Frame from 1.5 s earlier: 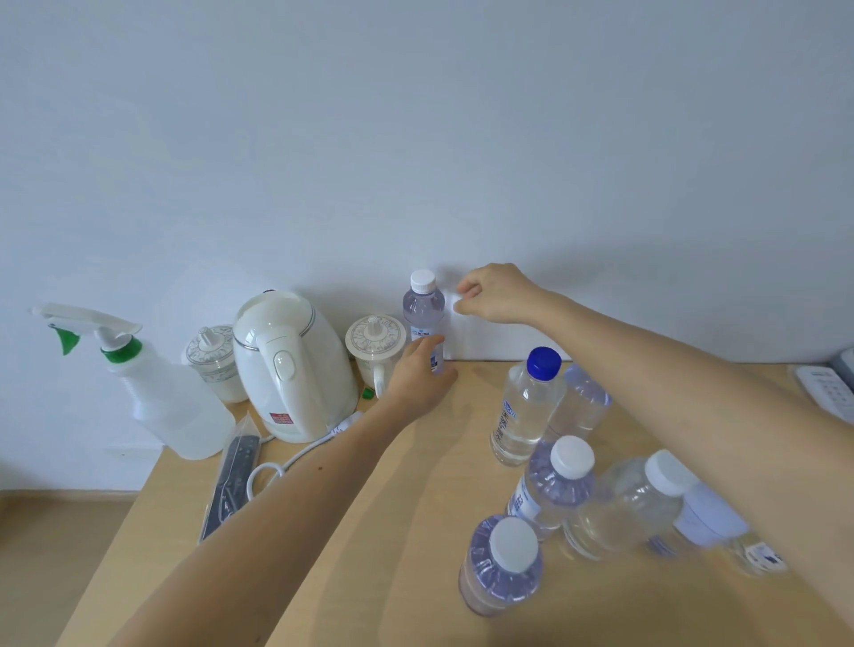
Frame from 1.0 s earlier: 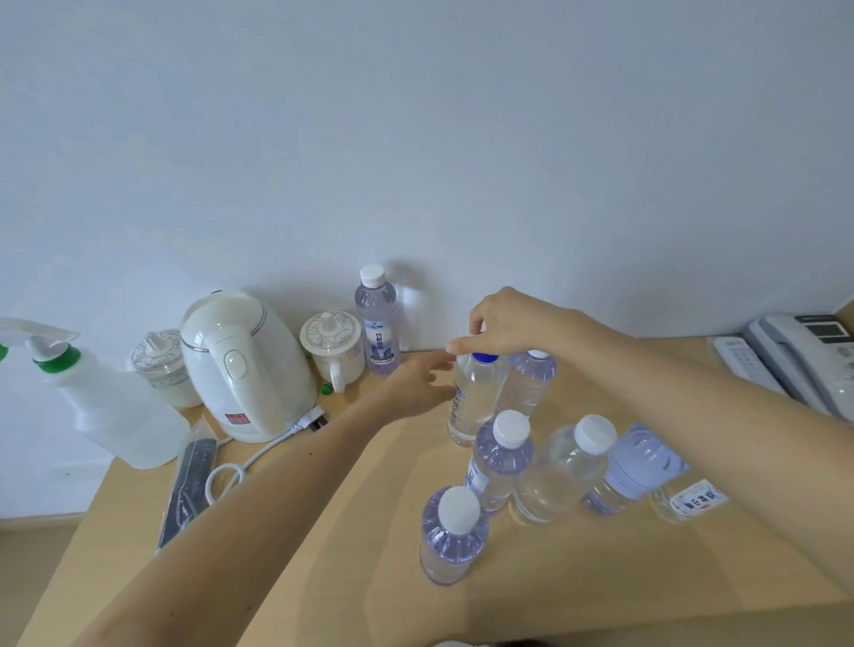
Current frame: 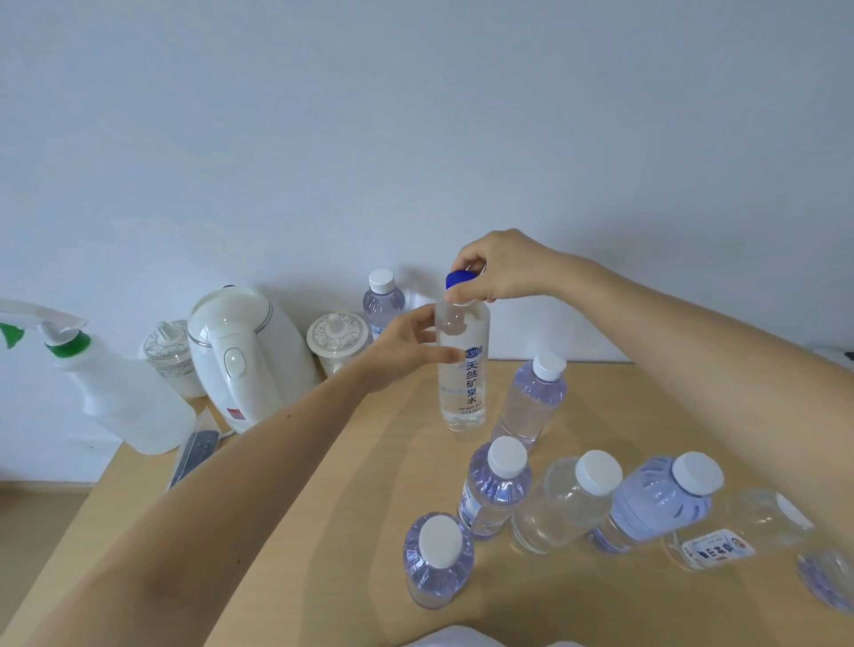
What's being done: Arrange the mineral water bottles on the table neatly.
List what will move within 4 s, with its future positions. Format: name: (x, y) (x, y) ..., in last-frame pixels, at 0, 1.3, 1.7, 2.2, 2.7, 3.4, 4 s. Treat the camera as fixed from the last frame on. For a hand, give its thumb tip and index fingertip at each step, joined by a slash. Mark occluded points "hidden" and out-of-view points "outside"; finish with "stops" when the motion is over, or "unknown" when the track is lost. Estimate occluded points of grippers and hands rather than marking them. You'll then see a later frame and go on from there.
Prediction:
clear water bottle with blue cap: (463, 356) (562, 347) (565, 340) (557, 355) stops
purple water bottle with white cap: (530, 404) (530, 404) (530, 404) (532, 405) (496, 384) (435, 337) (423, 314)
left hand: (460, 357)/(465, 317) (558, 339)/(560, 317) (508, 355)/(523, 348) (525, 428)/(524, 382) (505, 408)/(488, 359) (436, 356)/(426, 333) (420, 351)/(415, 321)
right hand: (443, 297)/(448, 286) (567, 310)/(574, 302) (545, 295)/(540, 287) (544, 388)/(516, 374) (490, 347)/(497, 340) (428, 311)/(430, 295) (419, 291)/(421, 279)

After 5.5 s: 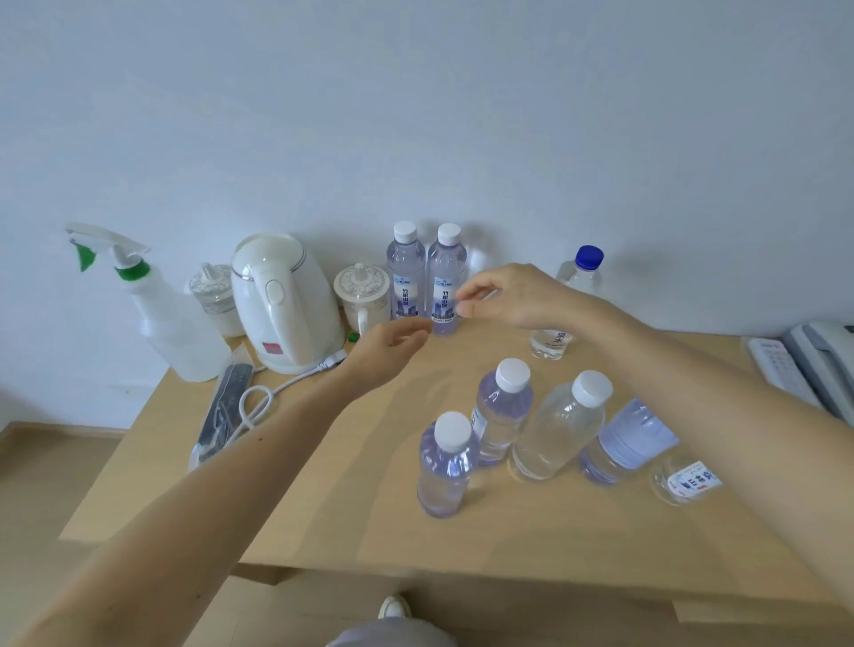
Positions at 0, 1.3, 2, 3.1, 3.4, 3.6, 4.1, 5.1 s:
purple water bottle with white cap: (446, 467) (443, 421) (440, 346) (483, 273) (487, 266) (487, 266) (503, 258) (503, 258)
left hand: (424, 332)/(434, 322) (473, 443)/(435, 414) (448, 376)/(433, 344) (473, 308)/(471, 293) (484, 310)/(484, 289) (484, 314)/(484, 289) (455, 327)/(463, 316) (506, 446)/(494, 378)
right hand: (455, 308)/(452, 301) (414, 371)/(458, 365) (413, 291)/(440, 281) (476, 257)/(481, 245) (480, 249)/(486, 237) (482, 249)/(487, 235) (494, 288)/(485, 263) (500, 384)/(494, 369)

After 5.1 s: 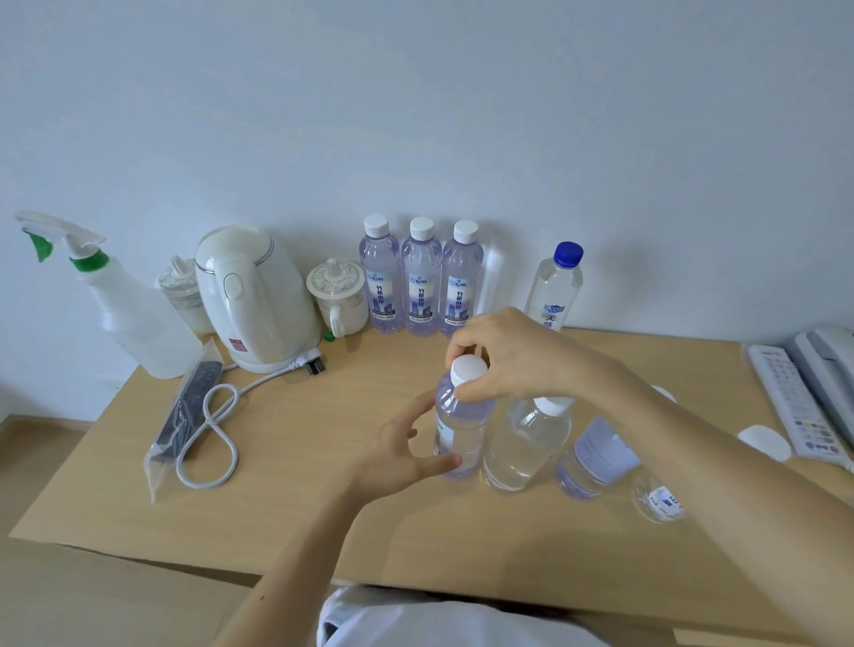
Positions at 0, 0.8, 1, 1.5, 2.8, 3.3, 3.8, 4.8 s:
clear water bottle with blue cap: (551, 297) (551, 297) (551, 297) (551, 297) (551, 297) (552, 303) (552, 302) (426, 347)
purple water bottle with white cap: (460, 419) (463, 345) (469, 330) (486, 305) (500, 284) stops
left hand: (465, 457)/(457, 384) (480, 383)/(468, 344) (481, 367)/(475, 332) (496, 321)/(485, 299) (501, 306)/(497, 280) (524, 336)/(520, 314) (567, 315)/(548, 280) (444, 357)/(413, 313)
right hand: (455, 390)/(449, 373) (443, 305)/(450, 277) (454, 267)/(459, 243) (483, 262)/(489, 242) (504, 247)/(508, 230) (541, 272)/(547, 240) (554, 267)/(558, 257) (423, 311)/(420, 286)

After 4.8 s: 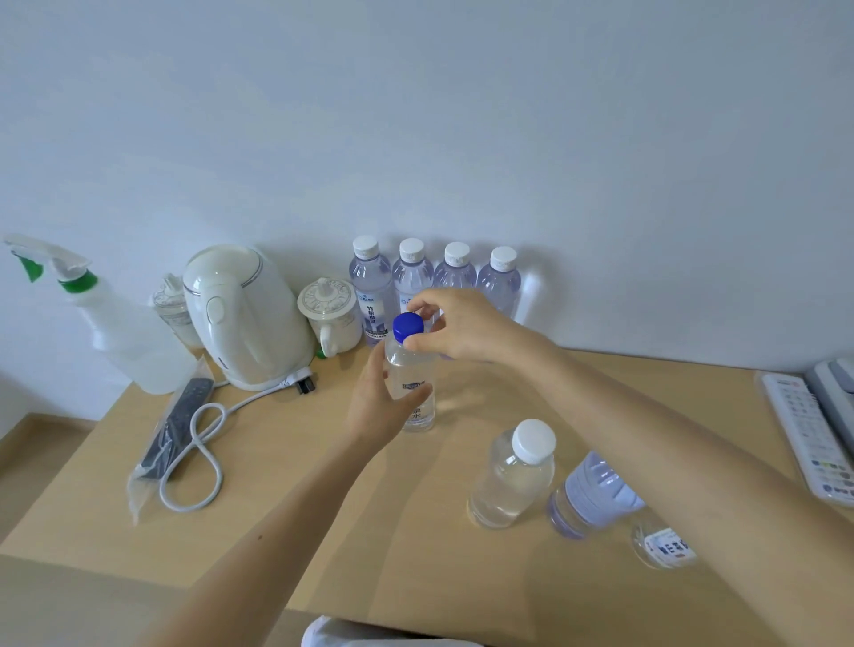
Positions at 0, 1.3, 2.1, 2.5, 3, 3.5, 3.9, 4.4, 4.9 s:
purple water bottle with white cap: (595, 495) (602, 482) (588, 471) (628, 456) (653, 451) (619, 374) (596, 327) (536, 319) (532, 311)
left hand: (429, 385)/(400, 337) (651, 625)/(622, 550) (630, 583)/(607, 524) (669, 574)/(609, 482) (712, 546)/(676, 475) (648, 438)/(603, 387) (624, 357)/(631, 337) (584, 355)/(552, 324) (574, 349)/(543, 320)
right hand: (404, 341)/(403, 313) (670, 557)/(652, 512) (637, 485)/(617, 438) (677, 453)/(697, 422) (703, 433)/(699, 388) (678, 352)/(685, 330) (626, 305)/(629, 291) (552, 287)/(556, 278) (545, 278)/(551, 270)

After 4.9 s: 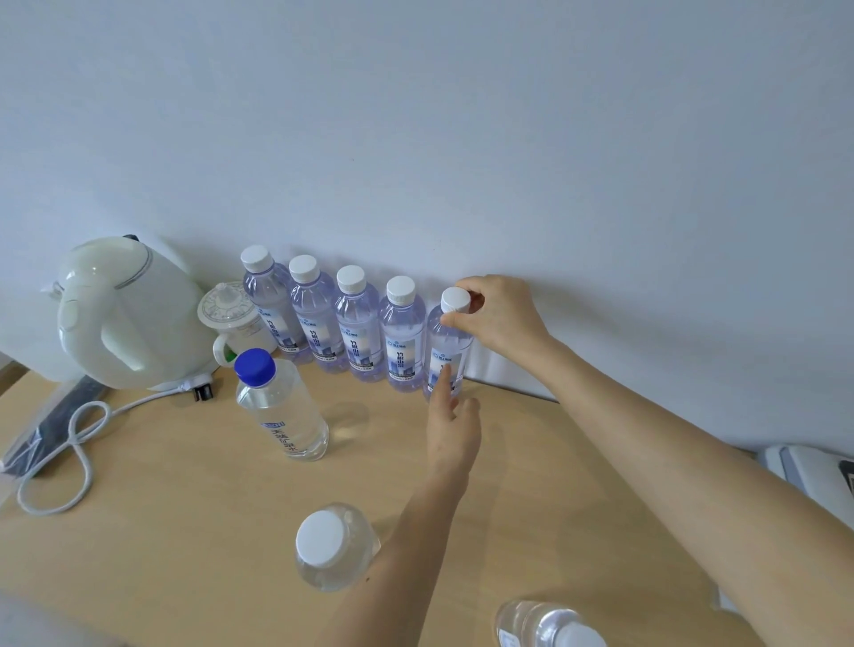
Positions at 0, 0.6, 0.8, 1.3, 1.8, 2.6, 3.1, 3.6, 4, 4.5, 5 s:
purple water bottle with white cap: outside outside outside outside outside outside outside outside outside outside (678, 553)
left hand: (469, 402)/(448, 361) (471, 398)/(443, 358) (477, 404)/(447, 362) (503, 441)/(485, 393) (468, 559)/(460, 483) outside outside outside outside outside (718, 608)/(663, 527)
right hand: (444, 319)/(456, 310) (448, 318)/(455, 304) (450, 324)/(452, 302) (502, 396)/(503, 367) (483, 486)/(486, 446) outside outside outside outside outside (758, 563)/(749, 497)

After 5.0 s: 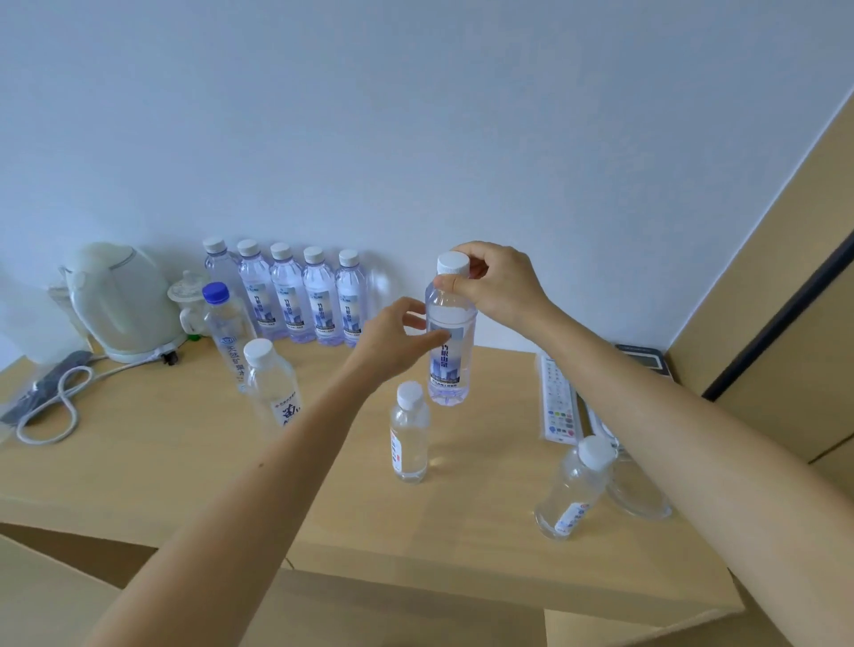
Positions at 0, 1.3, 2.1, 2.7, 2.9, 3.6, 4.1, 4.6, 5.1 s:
purple water bottle with white cap: (450, 331) (387, 305) stops
left hand: (447, 327)/(432, 309) (384, 317)/(378, 304) (387, 342)/(397, 330) (295, 461)/(304, 446) (288, 466)/(300, 450) (265, 493)/(271, 469) (326, 502)/(329, 477) (447, 544)/(454, 517) (373, 516)/(378, 491)
right hand: (437, 278)/(441, 263) (376, 274)/(379, 264) (384, 310)/(382, 305) (304, 406)/(307, 393) (299, 402)/(303, 388) (299, 468)/(298, 451) (347, 496)/(352, 472) (492, 539)/(494, 519) (407, 509)/(407, 488)

